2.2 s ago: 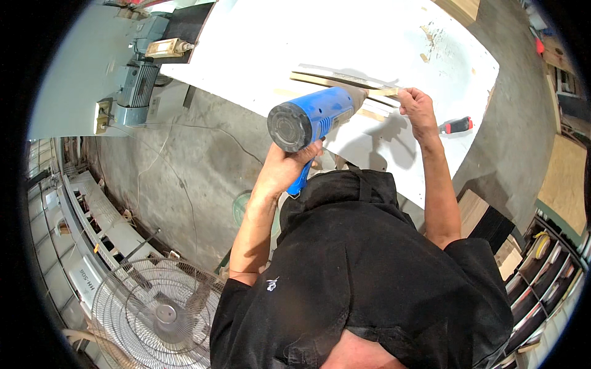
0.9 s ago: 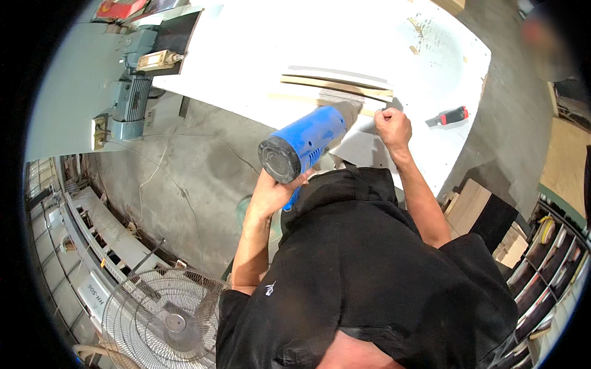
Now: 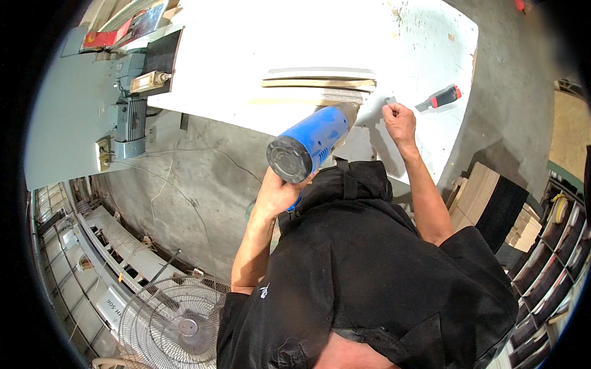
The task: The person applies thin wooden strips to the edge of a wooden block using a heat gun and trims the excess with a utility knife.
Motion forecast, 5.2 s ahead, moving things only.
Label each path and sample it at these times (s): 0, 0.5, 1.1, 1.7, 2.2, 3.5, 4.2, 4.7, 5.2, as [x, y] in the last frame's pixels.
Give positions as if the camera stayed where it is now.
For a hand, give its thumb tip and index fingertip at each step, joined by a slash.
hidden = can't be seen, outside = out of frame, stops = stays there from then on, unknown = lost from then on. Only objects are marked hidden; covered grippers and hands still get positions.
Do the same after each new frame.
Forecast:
blue heat gun: [312, 138] [309, 139] [292, 138] [280, 139] [279, 131] [294, 143] [283, 148] [275, 144] [273, 140]
thin wood edge strip: [300, 101] [300, 101] [300, 101] [300, 101] [300, 101] [300, 101] [303, 100] [326, 101] [294, 100]
thin wood edge strip: [319, 82] [319, 82] [318, 83] [316, 82] [305, 80] [323, 79] stops
left hand: [313, 173]/[308, 158] [311, 172]/[306, 158] [298, 172]/[289, 156] [286, 172]/[281, 160] [288, 162]/[278, 147] [302, 179]/[292, 158] [277, 184]/[278, 170] [266, 178]/[268, 159] [264, 171]/[269, 158]
right hand: [386, 107]/[386, 113] [381, 106]/[381, 112] [371, 82]/[374, 90] [369, 77]/[369, 78] [330, 68]/[332, 71] [379, 102]/[380, 108] [361, 104]/[365, 110] [368, 106]/[372, 110] [331, 103]/[333, 106]

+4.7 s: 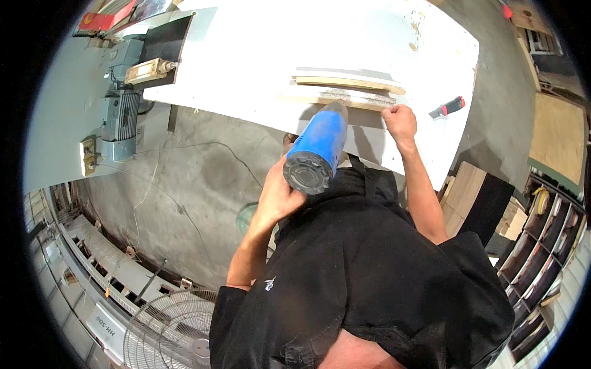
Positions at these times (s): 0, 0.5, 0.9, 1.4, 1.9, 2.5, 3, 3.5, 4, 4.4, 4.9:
blue heat gun: [319, 144] [316, 139] [299, 138] [287, 137] [280, 134] [275, 138] [247, 117] [255, 78] stops
thin wood edge strip: [349, 103] [329, 100] [342, 102] [334, 102] [327, 102] [321, 100] [319, 101] [309, 102] [316, 103] [348, 109] [325, 110]
left hand: [306, 180]/[309, 159] [304, 172]/[307, 158] [299, 172]/[292, 149] [291, 172]/[282, 147] [283, 168]/[276, 149] [277, 172]/[274, 157] [241, 157]/[230, 119] [248, 107]/[244, 78] [296, 114]/[290, 87] [343, 112]/[340, 110] [294, 107]/[298, 115]
right hand: [387, 111]/[389, 115] [363, 107]/[364, 110] [359, 100]/[360, 105] [354, 96]/[354, 102] [352, 95]/[353, 101] [364, 101]/[364, 106] [370, 105]/[370, 110] [373, 109]/[374, 116] [373, 112]/[373, 119] [390, 112]/[392, 107] [355, 119]/[350, 111]

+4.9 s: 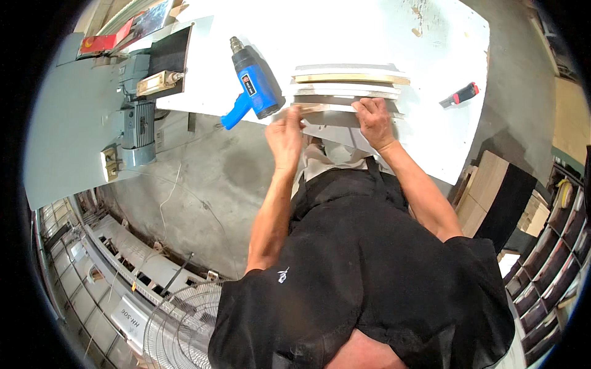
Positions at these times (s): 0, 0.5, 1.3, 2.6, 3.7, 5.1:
thin wood edge strip: [323, 108] [235, 128] [353, 105] hidden hidden hidden
thin wood edge strip: [351, 77] [351, 77] [357, 77] [340, 80] [96, 143] [277, 158]
left hand: [294, 107]/[301, 113] [184, 148]/[192, 143] [350, 85]/[362, 74] [377, 73]/[378, 72] [86, 150]/[89, 136] [276, 160]/[273, 152]
right hand: [361, 113]/[355, 105] [361, 117]/[353, 109] [401, 80]/[406, 82] [390, 84]/[390, 60] [362, 77]/[360, 62] [270, 165]/[265, 157]

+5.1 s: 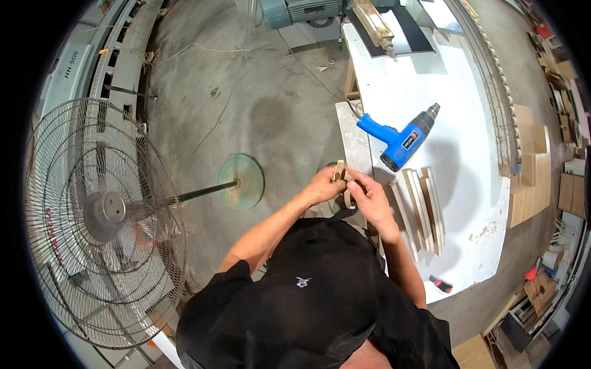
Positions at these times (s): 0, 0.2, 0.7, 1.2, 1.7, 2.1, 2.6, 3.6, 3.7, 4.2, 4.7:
blue heat gun: [405, 142] [405, 142] [405, 142] [405, 142] [407, 138] [387, 167] [382, 178] [384, 181] [381, 189] [398, 130] [410, 133]
stack of narrow wooden boards: [417, 211] [417, 211] [417, 211] [410, 207] [403, 203] [403, 203] [403, 203] [403, 203] [403, 203] [403, 203] [400, 197]
thin wood edge strip: [343, 177] [331, 152] hidden hidden hidden hidden hidden hidden hidden hidden hidden
left hand: [348, 183]/[352, 175] [339, 149]/[338, 147] [390, 153]/[399, 127] [403, 198]/[432, 191] [376, 141]/[389, 124] [349, 157]/[378, 143] [342, 168]/[371, 161] [354, 158]/[378, 160] [352, 162]/[377, 165] [367, 129]/[389, 118] [401, 200]/[432, 199]
right hand: [351, 185]/[350, 173] [364, 181]/[368, 169] [399, 227]/[441, 214] [408, 228]/[435, 213] [456, 161]/[458, 160] [466, 126]/[440, 120] [468, 131]/[435, 122] [479, 174]/[458, 162] [477, 165]/[453, 152] [455, 254]/[453, 248] [438, 260]/[438, 248]

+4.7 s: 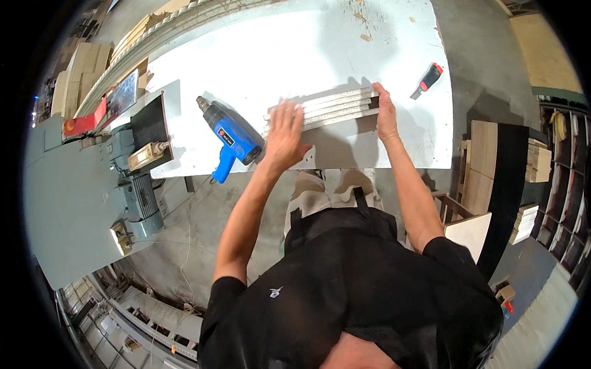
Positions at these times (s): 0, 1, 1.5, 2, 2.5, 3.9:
stack of narrow wooden boards: [328, 110] [362, 102] [328, 114] [318, 106] [430, 160] [483, 230]
left hand: [303, 141]/[299, 108] [368, 131]/[350, 93] [337, 131]/[339, 103] [335, 134]/[338, 103] [464, 190]/[478, 168] [520, 204]/[522, 188]
right hand: [386, 93]/[376, 84] [365, 141]/[369, 80] [415, 132]/[424, 115] [420, 159]/[422, 149] [501, 199]/[499, 191] [510, 236]/[504, 240]

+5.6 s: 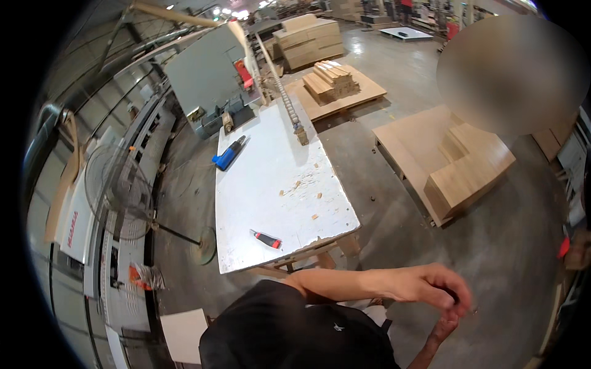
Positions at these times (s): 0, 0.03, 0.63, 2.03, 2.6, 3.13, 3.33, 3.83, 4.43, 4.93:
blue heat gun: [228, 155] [228, 155] [228, 155] [228, 155] [228, 155] [228, 155] [228, 155] [228, 155] [216, 178] [264, 195]
left hand: [439, 315]/[449, 320] [440, 300]/[449, 303] [317, 279]/[321, 277] [328, 274]/[324, 275] [275, 304]/[273, 302] [221, 303]/[222, 303] [215, 285]/[216, 283] [209, 200]/[209, 193] [212, 190]/[211, 180] [256, 206]/[257, 202]
right hand: [447, 305]/[452, 301] [451, 302]/[456, 298] [363, 228]/[367, 218] [334, 239]/[334, 219] [341, 222]/[347, 207] [247, 225]/[251, 211] [229, 213]/[233, 199] [220, 206]/[224, 191] [224, 211]/[224, 200] [219, 214]/[221, 202]

